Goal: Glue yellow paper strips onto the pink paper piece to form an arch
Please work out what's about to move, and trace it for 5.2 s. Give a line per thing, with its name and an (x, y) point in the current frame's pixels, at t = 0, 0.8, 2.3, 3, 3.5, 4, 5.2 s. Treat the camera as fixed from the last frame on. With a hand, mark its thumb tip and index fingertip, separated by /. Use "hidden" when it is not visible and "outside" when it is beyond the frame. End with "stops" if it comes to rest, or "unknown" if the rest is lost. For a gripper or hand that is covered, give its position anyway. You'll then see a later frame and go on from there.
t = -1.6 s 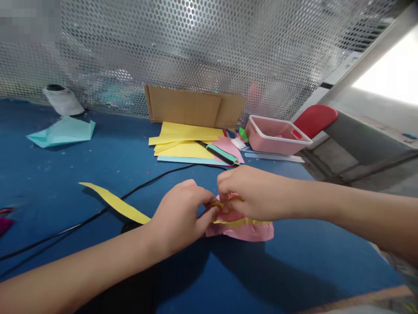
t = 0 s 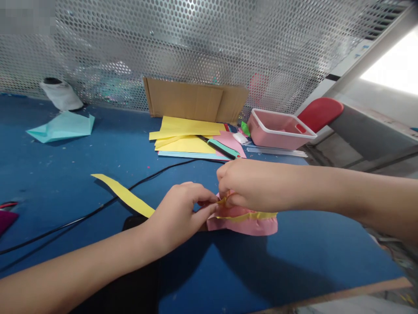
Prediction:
pink paper piece on cardboard base: (243, 221) (245, 221) (206, 118) (209, 124) (209, 119) (210, 124) (223, 137)
long yellow paper strip: (141, 208) (158, 215) (246, 110) (256, 114) (252, 114) (247, 122) (363, 67)
left hand: (214, 205)/(218, 212) outside/(243, 307) (228, 159)/(203, 117) (223, 161)/(209, 122) (219, 159)/(208, 124) (213, 161)/(208, 128) (228, 181)/(224, 132)
right hand: (232, 198)/(237, 206) (235, 200)/(244, 207) (226, 143)/(235, 159) (222, 141)/(224, 162) (217, 146)/(213, 157) (217, 159)/(213, 162) (239, 150)/(242, 148)

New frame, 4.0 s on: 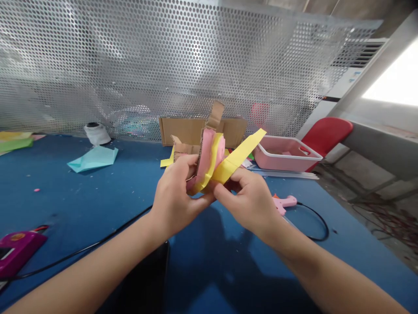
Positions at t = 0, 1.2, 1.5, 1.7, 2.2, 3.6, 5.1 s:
pink paper piece on cardboard base: (209, 159) (219, 171) (220, 171) (221, 170) (220, 169) (211, 164) (196, 156)
long yellow paper strip: (238, 156) (300, 129) (299, 125) (300, 125) (308, 115) (248, 151) (214, 164)
left hand: (214, 189)/(207, 163) (227, 207)/(221, 165) (235, 215)/(222, 164) (234, 210)/(220, 163) (230, 206)/(222, 162) (214, 192)/(209, 156) (201, 182)/(195, 149)
right hand: (217, 187)/(213, 190) (228, 183)/(233, 179) (227, 176)/(238, 178) (228, 175)/(240, 180) (227, 172)/(237, 175) (211, 187)/(208, 186) unknown

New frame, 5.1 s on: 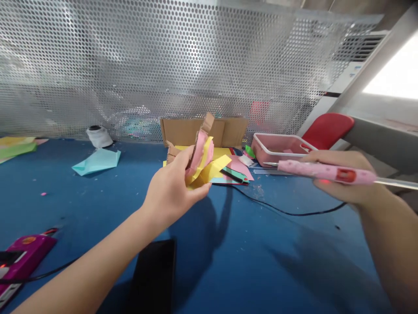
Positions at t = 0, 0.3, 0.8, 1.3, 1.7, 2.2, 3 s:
pink paper piece on cardboard base: (201, 157) (204, 161) (208, 164) stops
long yellow paper strip: (218, 164) (226, 168) (229, 171) stops
pink hot glue gun: hidden (275, 191) (255, 196) (252, 202) (256, 200) stops
left hand: (206, 183)/(199, 150) (211, 187)/(205, 151) (211, 190)/(209, 159) (211, 188)/(209, 156) (213, 190)/(209, 160) (211, 190)/(209, 161) (212, 190)/(208, 156)

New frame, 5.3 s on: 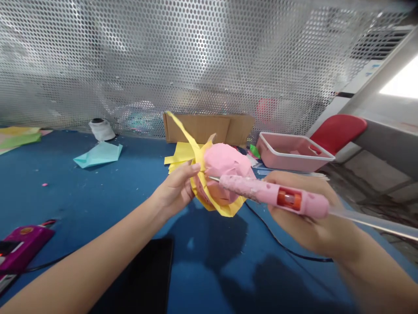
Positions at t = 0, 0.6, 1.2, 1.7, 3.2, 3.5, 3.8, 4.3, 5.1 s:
pink paper piece on cardboard base: (223, 170) (226, 168) (227, 169) (227, 169) (214, 163) (201, 158) (205, 162) (209, 161) (212, 160)
long yellow paper strip: (193, 144) (193, 146) (194, 146) (194, 145) (154, 111) (146, 88) (173, 90) (260, 94) (266, 138)
pink hot glue gun: (274, 194) (270, 205) (272, 207) (275, 212) (314, 159) (292, 215) (294, 215) (304, 219) (304, 219)
left hand: (204, 165)/(209, 161) (207, 174)/(209, 160) (210, 179)/(211, 161) (212, 183)/(212, 163) (221, 188)/(213, 156) (213, 178)/(206, 148) (218, 184)/(211, 155) (223, 190)/(214, 148) (223, 192)/(215, 147)
right hand: (271, 202)/(273, 209) (265, 205)/(266, 208) (268, 207)/(285, 223) (269, 209)/(272, 208) (307, 172)/(304, 164) (315, 211)/(302, 215) (279, 196)/(274, 196) (223, 171)/(227, 193) (228, 174)/(229, 198)

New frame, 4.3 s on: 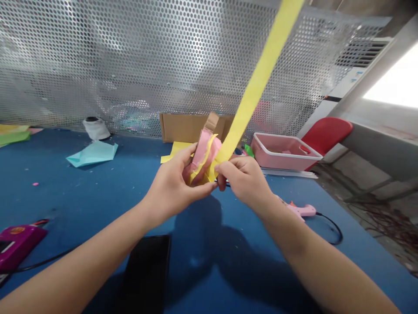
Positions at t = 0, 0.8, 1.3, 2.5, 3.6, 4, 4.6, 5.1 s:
pink paper piece on cardboard base: (205, 158) (208, 157) (209, 154) (210, 158) (241, 226) (242, 235) (255, 223) (225, 216)
long yellow paper strip: (251, 96) (257, 136) (266, 134) (265, 134) (207, 167) (191, 190) (208, 193) (172, 196)
left hand: (218, 184)/(210, 146) (219, 187)/(211, 145) (217, 187)/(211, 142) (214, 192)/(209, 144) (222, 182)/(219, 182) (220, 215)/(220, 213) (224, 203)/(228, 201) (201, 203)/(200, 206)
right hand: (219, 167)/(222, 187) (223, 169)/(224, 192) (220, 164)/(224, 184) (221, 169)/(232, 143) unknown

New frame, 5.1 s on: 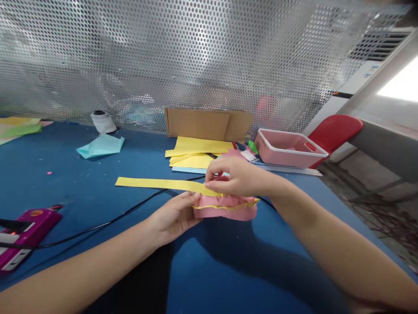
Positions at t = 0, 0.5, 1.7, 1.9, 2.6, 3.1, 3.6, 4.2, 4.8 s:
pink paper piece on cardboard base: (226, 204) (218, 196) (225, 197) (225, 197) (225, 197) (225, 197) (225, 197) (225, 197) (230, 202)
long yellow paper strip: (176, 185) (171, 187) (144, 194) (145, 196) (143, 202) (144, 202) (146, 198) (146, 200) (153, 202)
left hand: (204, 192)/(202, 195) (184, 192)/(182, 183) (200, 192)/(198, 199) (202, 192)/(198, 200) (202, 192)/(201, 199) (203, 194)/(205, 200) (203, 199)/(200, 202) (201, 199)/(201, 203) (227, 232)/(223, 223)
right hand: (211, 183)/(212, 188) (198, 183)/(199, 187) (207, 191)/(207, 193) (207, 191)/(206, 193) (208, 192)/(209, 193) (207, 194)/(207, 193) (209, 196)/(208, 198) (213, 195)/(212, 199) (214, 192)/(218, 196)

